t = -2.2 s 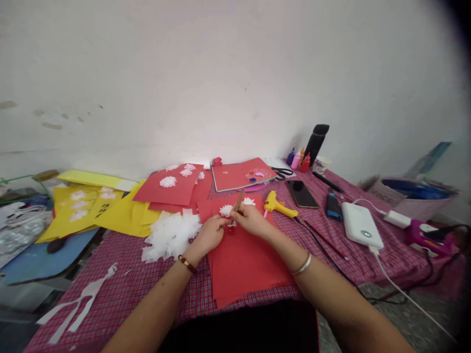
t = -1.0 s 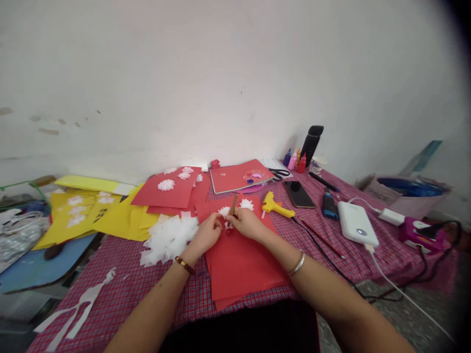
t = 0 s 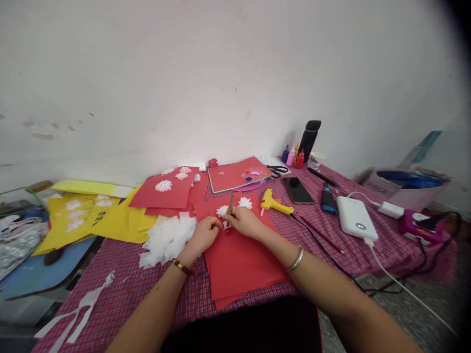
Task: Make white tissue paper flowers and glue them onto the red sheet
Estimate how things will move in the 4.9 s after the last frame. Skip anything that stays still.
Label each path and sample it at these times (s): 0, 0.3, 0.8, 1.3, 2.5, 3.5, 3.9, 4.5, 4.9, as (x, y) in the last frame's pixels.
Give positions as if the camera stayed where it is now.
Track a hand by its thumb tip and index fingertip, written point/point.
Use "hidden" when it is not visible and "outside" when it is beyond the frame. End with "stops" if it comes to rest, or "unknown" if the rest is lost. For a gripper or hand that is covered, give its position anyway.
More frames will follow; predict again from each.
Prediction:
thin wooden stick tool: (230, 206) (228, 207) (233, 204) (243, 195) (233, 206) stops
left hand: (214, 228)/(221, 229) (214, 228)/(221, 229) (216, 228)/(222, 227) (223, 224)/(226, 227) (229, 217)/(223, 225) (224, 220)/(223, 224) stops
right hand: (226, 216)/(227, 221) (226, 217)/(226, 222) (228, 213)/(228, 218) (235, 203)/(236, 208) (230, 218)/(228, 220) (229, 216)/(228, 219) unknown

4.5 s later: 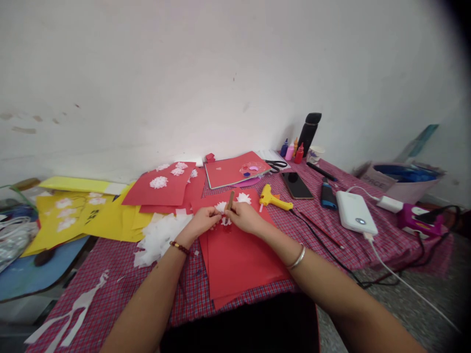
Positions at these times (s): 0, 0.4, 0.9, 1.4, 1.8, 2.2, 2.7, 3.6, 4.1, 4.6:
thin wooden stick tool: (230, 203) (231, 202) (232, 200) (239, 194) (236, 199) (233, 201) (232, 201) (241, 201) stops
small white tissue piece: hidden hidden hidden hidden hidden hidden (169, 240) (213, 214) stops
left hand: (222, 217)/(221, 221) (222, 218)/(219, 223) (222, 223)/(219, 225) (212, 213)/(209, 216) (136, 265)/(128, 281) (175, 256)/(178, 259) (170, 243)/(164, 248) (215, 215)/(217, 215) (204, 211)/(206, 212) (210, 215)/(212, 213)
right hand: (227, 212)/(226, 216) (227, 211)/(227, 216) (229, 209)/(228, 214) (233, 200)/(233, 205) (227, 205)/(230, 211) (224, 208)/(226, 214) (224, 209)/(226, 215) (228, 206)/(225, 210) stops

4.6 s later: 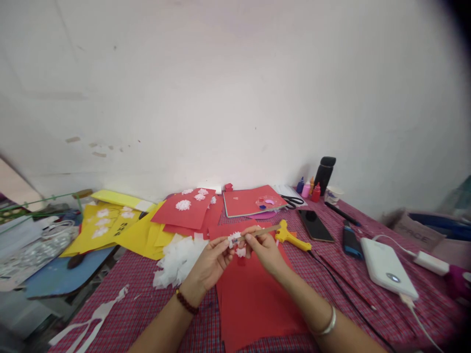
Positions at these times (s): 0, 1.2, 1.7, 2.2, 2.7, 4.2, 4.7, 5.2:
thin wooden stick tool: (261, 231) (259, 231) (254, 227) (250, 228) (247, 232) (255, 225) (253, 229) (257, 225)
small white tissue piece: (233, 242) (239, 243) (246, 247) (243, 250) (242, 251) (244, 251) (244, 251) hidden
small white tissue piece: hidden hidden hidden hidden hidden hidden (184, 257) (232, 250)
left hand: (230, 242)/(231, 241) (235, 248)/(237, 246) (237, 253)/(241, 252) (236, 252)/(240, 255) (235, 252)/(239, 254) (189, 279)/(191, 284) (184, 259)/(179, 256) (233, 248)/(231, 251)
right hand: (246, 234)/(242, 236) (245, 233)/(243, 241) (248, 235)/(248, 241) (245, 241)/(244, 245) (243, 243)/(242, 248) (246, 235)/(246, 241) (244, 237)/(245, 242) (246, 231)/(245, 238)

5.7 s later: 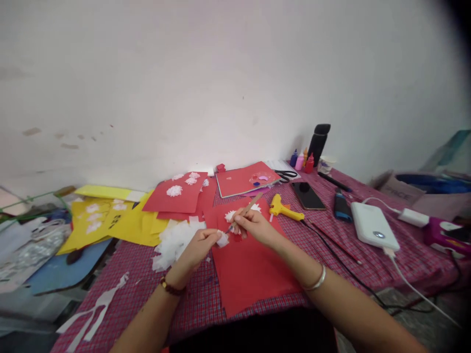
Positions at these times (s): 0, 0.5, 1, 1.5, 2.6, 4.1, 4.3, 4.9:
thin wooden stick tool: (247, 210) (238, 220) (249, 211) (244, 215) (248, 216) (245, 216) stops
small white tissue piece: (222, 238) (219, 237) (220, 232) (221, 233) (218, 228) (226, 229) (227, 230) (230, 226)
left hand: (222, 233)/(225, 244) (219, 232)/(224, 245) (219, 226)/(221, 239) (217, 225)/(222, 236) (217, 231)/(218, 231) (223, 232)/(225, 231) (224, 232)/(228, 229) (225, 235)/(230, 224)
right hand: (235, 216)/(233, 224) (229, 230)/(228, 237) (233, 218)/(231, 221) (230, 222)/(228, 225) (233, 222)/(229, 222) (232, 220)/(234, 228) (229, 224)/(229, 227) (233, 217)/(233, 226)

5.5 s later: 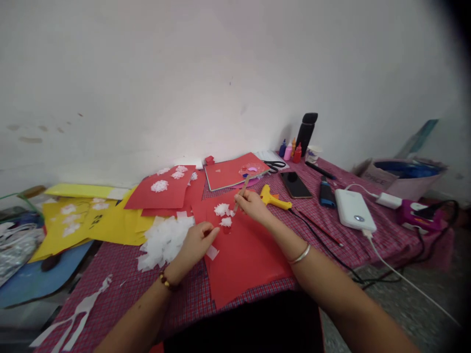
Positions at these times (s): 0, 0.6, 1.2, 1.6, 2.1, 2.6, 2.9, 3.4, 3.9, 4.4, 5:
thin wooden stick tool: (241, 193) (242, 190) (237, 197) (241, 193) (235, 198) (232, 201) (231, 201) (237, 198) (238, 197) (233, 203) (233, 204)
small white tissue piece: (233, 213) (235, 213) (231, 217) (235, 213) (231, 218) (229, 219) (227, 220) (227, 222) (227, 222) hidden hidden
small white tissue square: (212, 252) (212, 252) (212, 252) (212, 252) (212, 252) (212, 252) (212, 252) (212, 252) (210, 234) (213, 224) (214, 226)
left hand: (217, 229)/(214, 239) (231, 224)/(234, 217) (226, 219)/(228, 221) (229, 220)/(231, 219) (226, 219)/(227, 221) (226, 216)/(227, 220) (224, 211)/(225, 218) (208, 243)/(214, 234) (212, 235)/(209, 237) (215, 226)/(216, 216) (215, 227)/(216, 217)
right hand: (236, 197)/(237, 203) (235, 196)/(237, 204) (233, 201)/(234, 208) (237, 197)/(237, 203) (232, 204)/(233, 210) (229, 207)/(230, 212) (227, 209)/(228, 213) (232, 203)/(231, 209) (230, 202)/(230, 209) (224, 207)/(226, 216) (222, 209)/(225, 216)

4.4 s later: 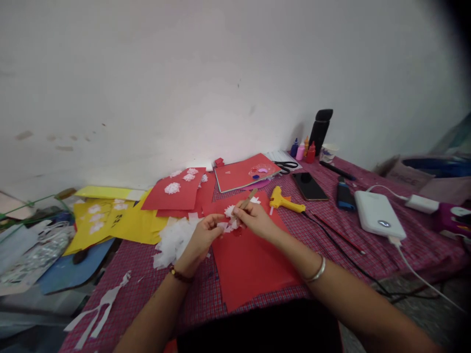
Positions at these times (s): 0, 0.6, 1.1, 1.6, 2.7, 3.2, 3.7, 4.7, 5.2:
thin wooden stick tool: (243, 205) (242, 206) (246, 203) (246, 207) (243, 208) (249, 196) (250, 195) (244, 202) (242, 203)
small white tissue square: (223, 226) (224, 228) (221, 223) (226, 223) (230, 226) (237, 214) (240, 217) (236, 224) (236, 225)
left hand: (225, 228)/(225, 218) (224, 229)/(226, 219) (220, 222)/(216, 219) (224, 226)/(222, 227) (228, 229)/(226, 231) (228, 230)/(229, 228) (227, 227)/(227, 233) (232, 232)/(230, 240) (231, 231)/(229, 238)
right hand: (233, 210)/(236, 218) (232, 211)/(234, 218) (234, 209)/(231, 210) (230, 213)/(234, 221) (227, 219)/(231, 226) (236, 204)/(234, 213) (241, 205)/(240, 212) (237, 215)/(238, 222) (237, 217)/(236, 224)

